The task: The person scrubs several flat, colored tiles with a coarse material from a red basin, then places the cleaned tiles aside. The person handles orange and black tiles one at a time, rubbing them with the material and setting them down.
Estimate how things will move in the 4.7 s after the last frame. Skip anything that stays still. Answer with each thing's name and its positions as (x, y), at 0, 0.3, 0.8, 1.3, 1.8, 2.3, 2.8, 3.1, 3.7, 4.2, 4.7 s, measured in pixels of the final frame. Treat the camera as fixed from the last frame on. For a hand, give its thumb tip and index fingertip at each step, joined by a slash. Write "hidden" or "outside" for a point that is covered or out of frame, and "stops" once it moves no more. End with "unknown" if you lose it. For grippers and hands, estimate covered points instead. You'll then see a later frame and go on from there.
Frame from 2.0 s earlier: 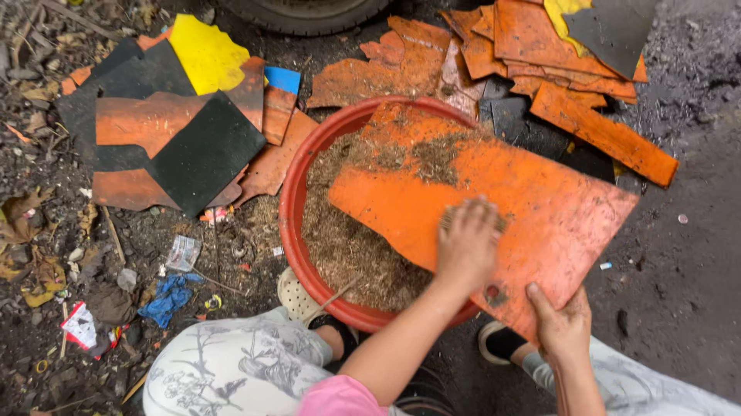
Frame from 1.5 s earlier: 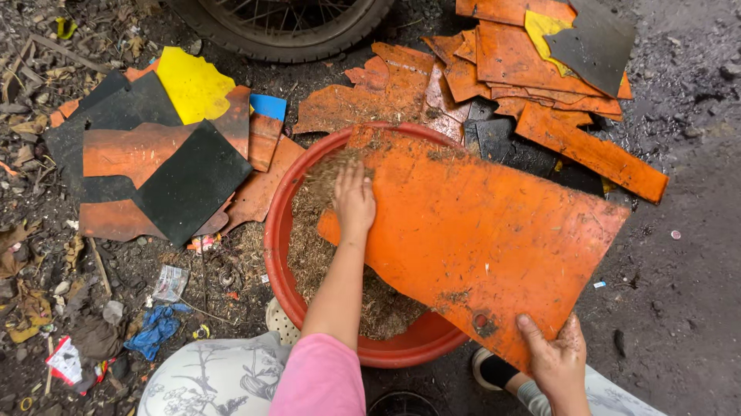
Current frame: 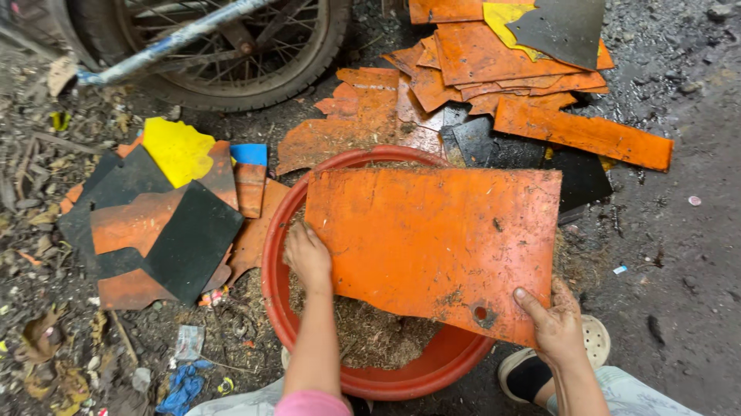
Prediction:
large orange tile with a hole: (433, 245) (425, 240) (413, 222) (410, 220) (415, 216) (415, 229) (403, 215) (399, 227) (396, 217) (412, 229) (467, 209)
left hand: (312, 226)/(299, 216) (393, 248)/(380, 228) (383, 262)/(365, 224) (328, 282)/(303, 253) (322, 283)/(305, 263) (321, 279)/(302, 266) (319, 275)/(296, 263) (317, 275)/(302, 261) (297, 263)/(297, 262) (301, 274)/(297, 271) (322, 255)/(332, 247)
right hand: (518, 291)/(523, 269) (509, 285)/(514, 265) (512, 239)/(528, 226) (356, 275)/(341, 248) (318, 200)/(319, 188) (349, 277)/(349, 252) (366, 281)/(364, 249) (419, 261)/(425, 230) (399, 296)/(400, 263) (528, 218)/(555, 209) (588, 196)/(585, 181)

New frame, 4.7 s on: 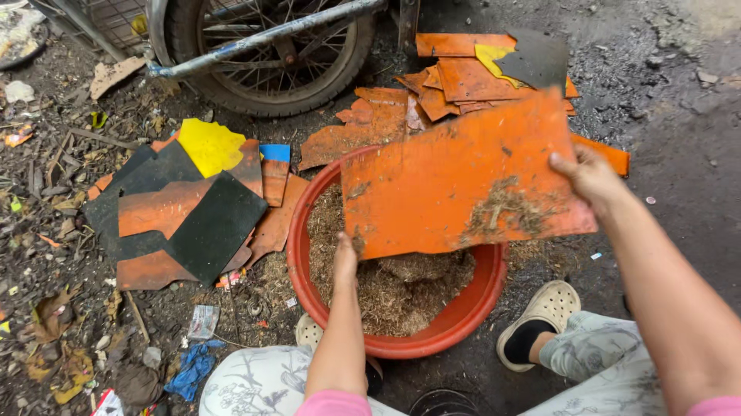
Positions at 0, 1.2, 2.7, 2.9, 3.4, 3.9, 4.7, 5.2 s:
large orange tile with a hole: (463, 179) (394, 182) (405, 182) (428, 121) (419, 179) (345, 175) (158, 183) (158, 183)
left hand: (341, 227)/(346, 228) (373, 210)/(364, 196) (390, 232)/(377, 214) (465, 199)/(445, 180) (376, 247)/(387, 246) (324, 254)/(317, 244) (419, 220)/(397, 202) (424, 209)/(403, 191)
right hand: (549, 155)/(546, 149) (430, 288)/(432, 273) (427, 253)/(426, 214) (448, 214)/(454, 195) (428, 237)/(423, 230) (409, 219)/(398, 213) (508, 211)/(510, 209) (506, 209)/(503, 210)

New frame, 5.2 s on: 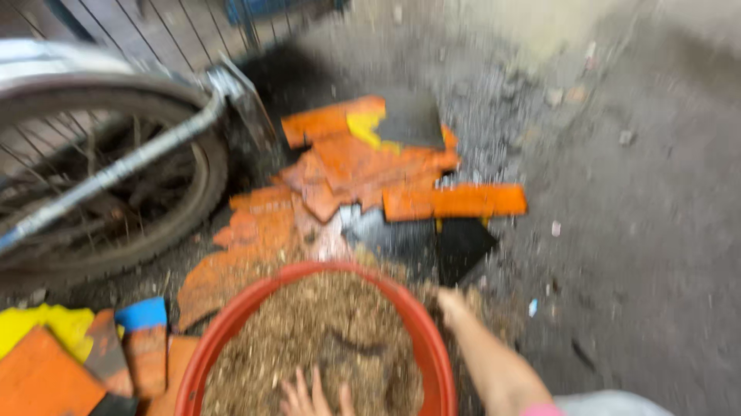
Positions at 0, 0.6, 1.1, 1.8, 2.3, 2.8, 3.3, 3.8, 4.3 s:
black tile with a jagged edge: hidden (423, 285) (405, 291) outside (277, 413) stops
left hand: (340, 374)/(310, 360) (346, 403)/(312, 381) outside/(301, 399) outside (254, 407)/(248, 372) outside/(262, 413) outside/(224, 408) (329, 411)/(292, 393) outside/(302, 395)
right hand: (436, 307)/(434, 307) (451, 275)/(451, 274) (450, 261)/(443, 260) (390, 415)/(389, 400) (388, 356)/(390, 330) (406, 372)/(379, 348) (400, 364)/(394, 337) (330, 386)/(333, 351) (306, 352)/(296, 328)

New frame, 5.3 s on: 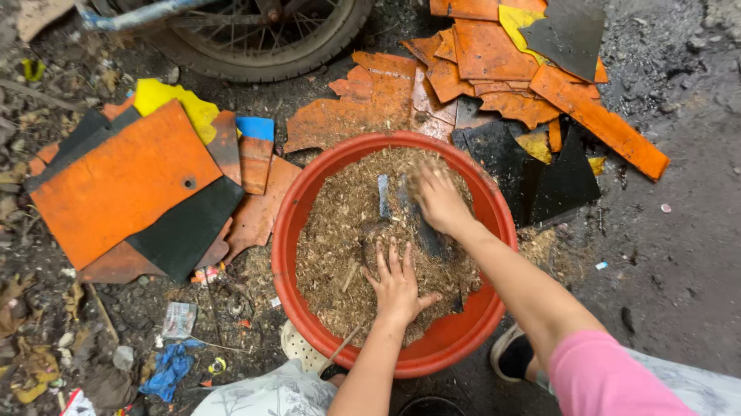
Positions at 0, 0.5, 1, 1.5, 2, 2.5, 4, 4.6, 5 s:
black tile with a jagged edge: (419, 233) (419, 233) (419, 233) (419, 233) (419, 233) (431, 245) (459, 242) (448, 253) (446, 270)
left hand: (439, 302)/(403, 248) (437, 307)/(406, 252) (437, 306)/(407, 251) (433, 305)/(405, 249) (430, 303)/(406, 246) (417, 292)/(411, 248) (406, 270)/(412, 245) (388, 265)/(411, 244) (429, 245)/(424, 221)
right hand: (414, 199)/(410, 175) (397, 198)/(385, 182) (422, 230)/(408, 208) (419, 249)/(406, 220) (416, 259)/(421, 224) (462, 276)/(459, 271) (443, 284)/(447, 281) (489, 237)/(503, 220) (506, 233)/(499, 230)

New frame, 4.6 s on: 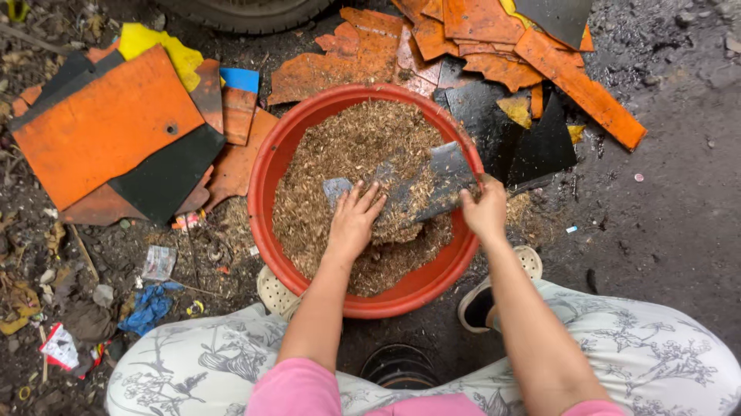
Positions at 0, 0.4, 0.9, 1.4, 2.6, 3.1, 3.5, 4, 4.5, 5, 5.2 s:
black tile with a jagged edge: (408, 192) (409, 206) (413, 207) (417, 201) (405, 197) (403, 197) (398, 188) (407, 193) (415, 214) (400, 190) (403, 189)
left hand: (363, 218)/(385, 199) (399, 197)/(397, 175) (348, 202)/(339, 177) (361, 180)/(361, 156) (355, 174)/(350, 154) (339, 180)/(334, 161) (405, 211)/(413, 185) (404, 223)/(401, 200) (333, 234)/(327, 227) (396, 210)/(388, 190) (445, 222)/(450, 201)
right hand: (460, 196)/(475, 182) (474, 191)/(470, 191) (479, 206)/(472, 201) (474, 206)/(466, 201) (461, 209)/(465, 206) (462, 209)/(465, 205) (462, 209)/(458, 204) (468, 207)/(462, 200) (451, 231)/(440, 219) (451, 231)/(462, 227) (445, 236)/(450, 229)

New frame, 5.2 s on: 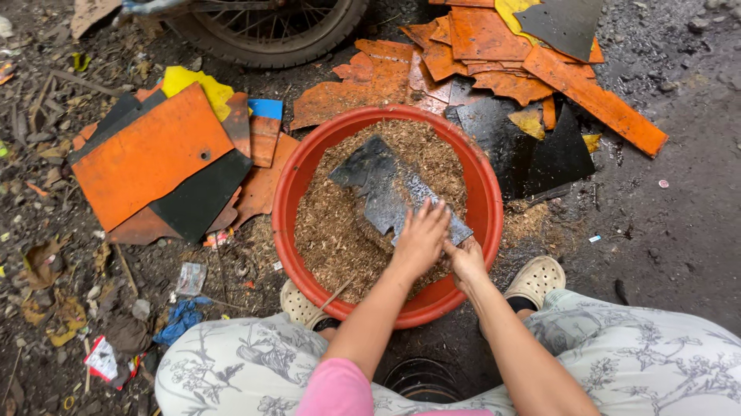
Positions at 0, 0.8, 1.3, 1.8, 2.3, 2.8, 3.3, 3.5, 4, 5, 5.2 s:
black tile with a jagged edge: (397, 196) (402, 201) (399, 199) (408, 196) (413, 178) (405, 216) (404, 220) (408, 217) (406, 222) (402, 217) (402, 224)
left hand: (439, 227)/(443, 206) (414, 175)/(410, 160) (433, 188)/(433, 164) (429, 189)/(424, 166) (447, 194)/(443, 167) (427, 216)/(423, 193) (412, 184)/(405, 159) (394, 174)/(392, 157) (388, 158)/(386, 145) (372, 179)/(360, 162) (337, 171)/(322, 157)
right hand: (442, 241)/(448, 235) (437, 238)/(444, 224) (435, 245)/(449, 216) (447, 241)/(455, 224) (463, 240)/(469, 221) (453, 250)/(453, 236) (451, 252)/(454, 242) (452, 254)/(457, 242) (445, 255)/(448, 241) (445, 260)/(459, 263) (446, 264)/(461, 258)

